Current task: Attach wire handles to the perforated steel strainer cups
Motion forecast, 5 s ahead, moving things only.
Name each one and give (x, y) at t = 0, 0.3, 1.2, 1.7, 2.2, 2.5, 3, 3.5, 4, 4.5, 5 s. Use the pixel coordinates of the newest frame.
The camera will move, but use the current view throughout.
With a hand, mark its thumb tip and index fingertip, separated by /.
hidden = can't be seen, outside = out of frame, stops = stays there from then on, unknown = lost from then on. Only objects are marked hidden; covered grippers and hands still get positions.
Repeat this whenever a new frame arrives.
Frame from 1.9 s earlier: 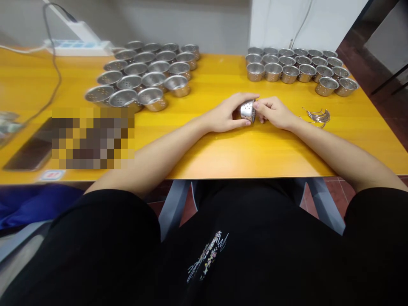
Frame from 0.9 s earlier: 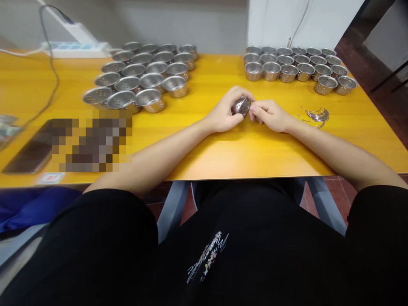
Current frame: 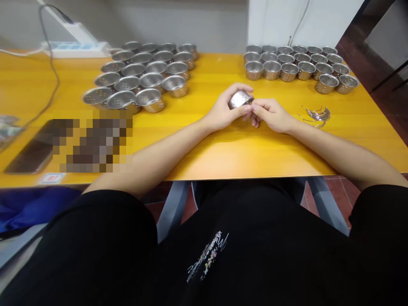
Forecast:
left hand: (250, 111)/(250, 93) (252, 112)/(248, 97) (251, 113)/(244, 101) (251, 115)/(244, 101) (251, 114)/(243, 101) (251, 113)/(245, 102) (253, 112)/(246, 103) (253, 116)/(248, 104) (251, 113)/(248, 102) (252, 112)/(248, 104) (250, 109)/(249, 98)
right hand: (249, 105)/(251, 120) (246, 106)/(255, 120) (236, 116)/(241, 128) (238, 118)/(240, 128) (239, 119)/(240, 128) (239, 119)/(240, 127) (240, 120)/(241, 128) (241, 123)/(244, 129) (239, 118)/(245, 128) (239, 118)/(246, 127) (239, 108)/(245, 119)

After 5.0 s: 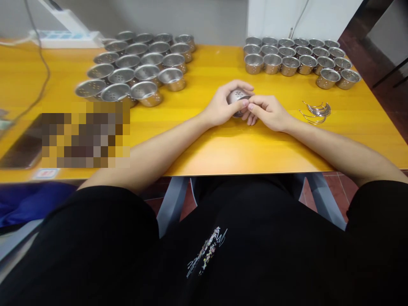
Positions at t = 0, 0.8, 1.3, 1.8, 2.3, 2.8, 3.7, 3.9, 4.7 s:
curved wire handle: hidden hidden hidden hidden (254, 92) (253, 97) (251, 108) (253, 101) (251, 110)
left hand: (250, 104)/(249, 92) (248, 108)/(249, 98) (247, 113)/(249, 98) (247, 112)/(249, 98) (250, 119)/(253, 88) (250, 116)/(248, 86) (250, 130)/(252, 97) (253, 125)/(252, 93) (252, 126)/(254, 94)
right hand: (239, 103)/(245, 114) (236, 102)/(251, 119) (243, 106)/(251, 120) (240, 106)/(251, 120) (246, 92)/(253, 98) (243, 101)/(251, 101) (248, 112)/(254, 112) (252, 106)/(255, 105) (248, 122)/(250, 119)

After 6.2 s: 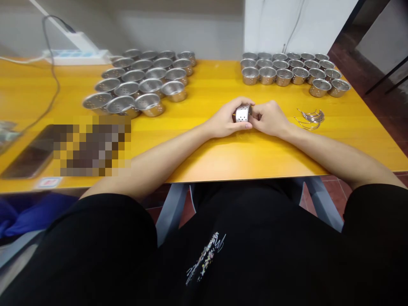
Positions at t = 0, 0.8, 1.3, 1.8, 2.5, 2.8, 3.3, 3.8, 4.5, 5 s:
perforated steel strainer cup: (244, 115) (245, 112) (246, 112) (245, 112) (244, 111) (243, 111) (244, 111) (245, 112) (260, 97) (291, 91)
curved wire handle: (252, 114) (252, 103) (249, 108) (249, 108) (248, 109) (247, 107) (248, 110) (248, 113) hidden hidden
left hand: (251, 131)/(253, 107) (250, 124)/(244, 101) (250, 124)/(245, 101) (249, 125)/(246, 103) (248, 126)/(246, 101) stops
right hand: (249, 119)/(258, 122) (247, 107)/(246, 104) (244, 111)/(256, 120) (245, 112)/(262, 118) (247, 115)/(255, 121) (248, 114)/(247, 118) (246, 115)/(257, 122) (247, 121)/(247, 122) (253, 107)/(260, 105) (277, 100)/(285, 96)

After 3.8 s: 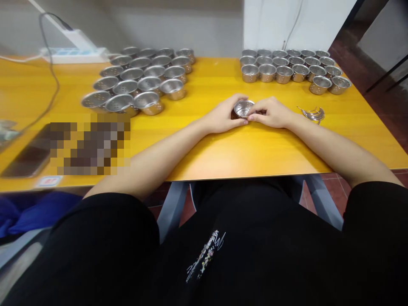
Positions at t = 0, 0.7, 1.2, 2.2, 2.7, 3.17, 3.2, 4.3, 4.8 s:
perforated steel strainer cup: (244, 110) (260, 95) (291, 88) (301, 84) stops
perforated steel strainer cup: (173, 89) (173, 89) (173, 89) (173, 89) (173, 89) (173, 89) (173, 89) (173, 89) (232, 97)
left hand: (247, 124)/(247, 100) (248, 126)/(247, 94) (245, 125)/(247, 97) (245, 124)/(249, 102) (246, 124)/(249, 108) (244, 123)/(249, 111) (245, 123)/(249, 110) (212, 91)/(203, 96) (240, 120)/(240, 117)
right hand: (247, 119)/(246, 120) (253, 104)/(260, 103) (277, 98)/(285, 94) (288, 91)/(298, 92) (288, 90)/(300, 88) (286, 91)/(297, 87) (287, 91)/(297, 87) (283, 91)/(294, 85) (288, 77)/(298, 68)

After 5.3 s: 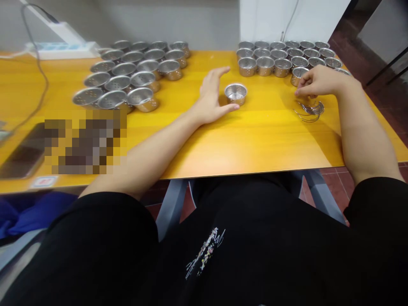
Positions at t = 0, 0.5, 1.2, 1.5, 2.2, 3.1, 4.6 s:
perforated steel strainer cup: (235, 94) (235, 95) (242, 101) stops
curved wire handle: (300, 105) (297, 107) (269, 98) (267, 95) (262, 91) (259, 90) (248, 95)
left hand: (241, 110)/(232, 70) (241, 115)/(232, 76) (243, 115)/(234, 78) (242, 115)/(235, 78) (239, 118)/(235, 82) (241, 115)/(238, 93) (244, 109)/(241, 89)
right hand: (297, 95)/(299, 94) (292, 105)/(288, 96) (271, 110)/(264, 100) (267, 104)/(262, 96) (256, 95)/(264, 82) (257, 83)/(269, 79) (241, 99)/(251, 100)

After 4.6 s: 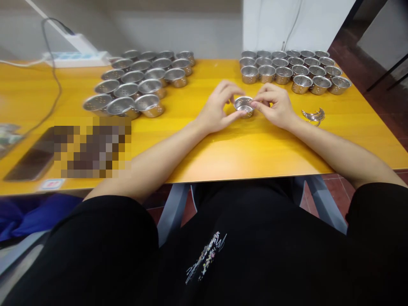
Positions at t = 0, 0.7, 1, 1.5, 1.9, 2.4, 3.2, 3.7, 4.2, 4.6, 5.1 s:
curved wire handle: (251, 102) (259, 90) (256, 93) (254, 103) (253, 104) (254, 102) (253, 108) (250, 112) (250, 113) (249, 113) (250, 110)
left hand: (247, 115)/(244, 96) (245, 121)/(242, 96) (244, 128)/(247, 101) (244, 130)/(248, 101) (244, 130)/(248, 101) (244, 129)/(247, 100) (245, 133)/(250, 101) stops
right hand: (244, 106)/(253, 106) (260, 87)/(261, 100) (256, 92)/(261, 107) (251, 101)/(260, 116) (252, 102)/(261, 119) (252, 95)/(264, 115) (250, 102)/(264, 120) (246, 115)/(261, 122) (246, 116)/(261, 122) (246, 115)/(261, 122) (244, 113)/(257, 122)

